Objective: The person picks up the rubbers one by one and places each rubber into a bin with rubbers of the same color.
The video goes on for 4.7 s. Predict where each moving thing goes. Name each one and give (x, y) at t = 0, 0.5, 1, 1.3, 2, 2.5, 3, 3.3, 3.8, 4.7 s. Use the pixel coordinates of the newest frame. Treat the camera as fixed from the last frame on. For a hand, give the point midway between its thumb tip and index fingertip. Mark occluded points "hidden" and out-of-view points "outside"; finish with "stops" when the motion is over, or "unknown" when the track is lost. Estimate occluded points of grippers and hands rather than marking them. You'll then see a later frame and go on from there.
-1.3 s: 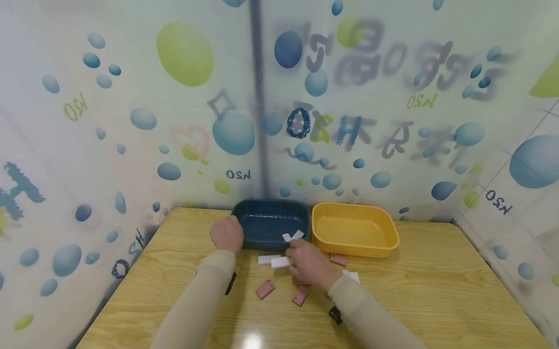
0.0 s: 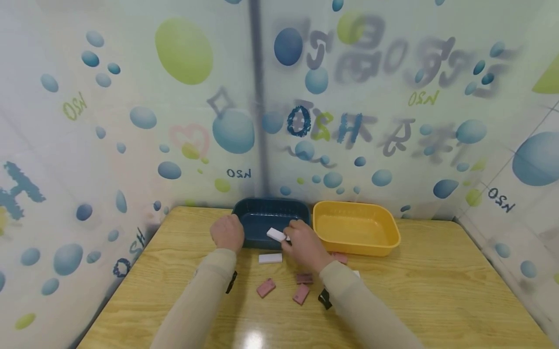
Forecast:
long white eraser: (276, 235) (276, 232) (273, 231) (270, 233) (265, 238) stops
right hand: (279, 239) (277, 235) (274, 234) (272, 233) (274, 235) (271, 243) (269, 247) (267, 250) (268, 256) (271, 265)

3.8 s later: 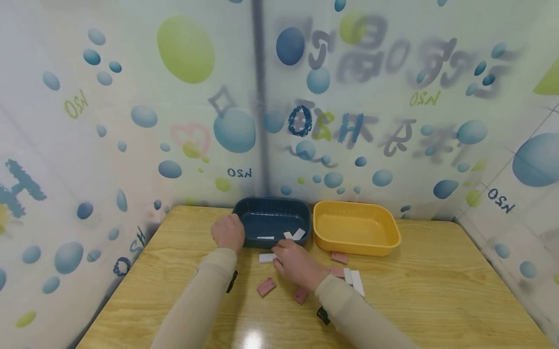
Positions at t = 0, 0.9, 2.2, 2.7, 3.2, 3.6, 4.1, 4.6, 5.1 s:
long white eraser: (268, 258) (267, 257) (271, 261) (273, 262) (276, 260) (278, 259) (280, 254) (280, 246) (281, 241)
right hand: (268, 255) (272, 265) (280, 265) (282, 267) (284, 264) (285, 262) (288, 257) (287, 250) (286, 244)

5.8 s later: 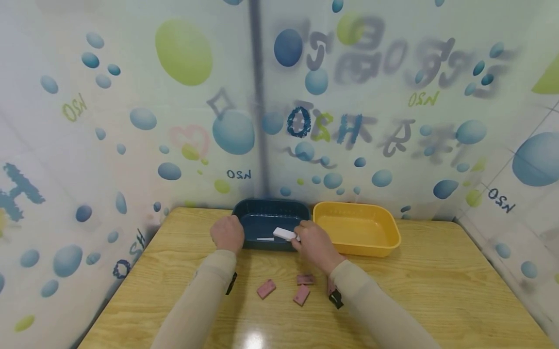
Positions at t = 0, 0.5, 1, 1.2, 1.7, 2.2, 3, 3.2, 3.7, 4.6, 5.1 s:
right hand: (289, 239) (288, 236) (282, 233) (279, 231) (276, 234) (280, 234) (297, 233) (303, 234) (320, 236) (345, 261) (353, 276)

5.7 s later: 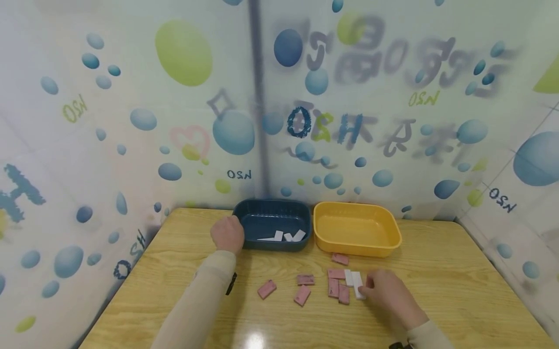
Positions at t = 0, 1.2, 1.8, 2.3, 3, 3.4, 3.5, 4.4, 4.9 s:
long white eraser: (358, 284) (359, 282) (360, 272) (356, 264) (354, 255) (349, 250) (347, 249) (325, 235) (315, 230)
right hand: (359, 291) (361, 296) (363, 284) (359, 277) (356, 268) (350, 262) (348, 261) (326, 246) (316, 239)

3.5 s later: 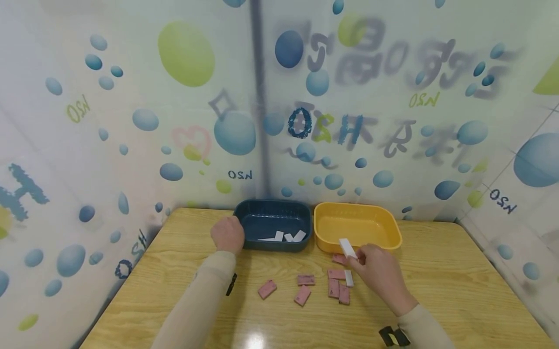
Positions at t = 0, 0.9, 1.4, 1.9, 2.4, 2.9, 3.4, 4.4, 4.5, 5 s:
long white eraser: (348, 249) (325, 235) (315, 231) (311, 225) (305, 222) (301, 222) (302, 224) stops
right hand: (348, 262) (327, 246) (317, 239) (312, 234) (307, 229) (302, 227) (301, 223) (309, 222) (309, 223) (313, 228)

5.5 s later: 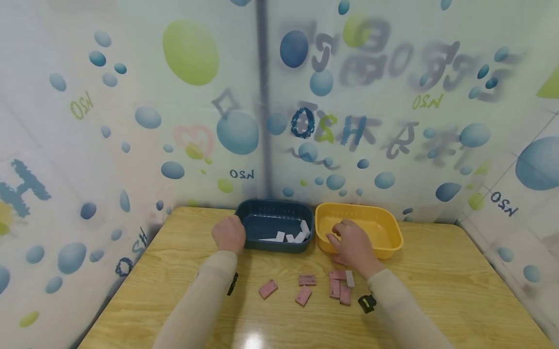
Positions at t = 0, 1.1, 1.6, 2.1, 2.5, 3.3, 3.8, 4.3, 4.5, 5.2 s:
small white eraser: (350, 278) (350, 278) (350, 278) (350, 276) (350, 276) (352, 270) (346, 261) (333, 248) (327, 243) (319, 233)
right hand: (327, 236) (350, 274) (350, 282) (350, 284) (350, 286) (354, 281) (347, 273) (335, 259) (330, 254) (321, 243)

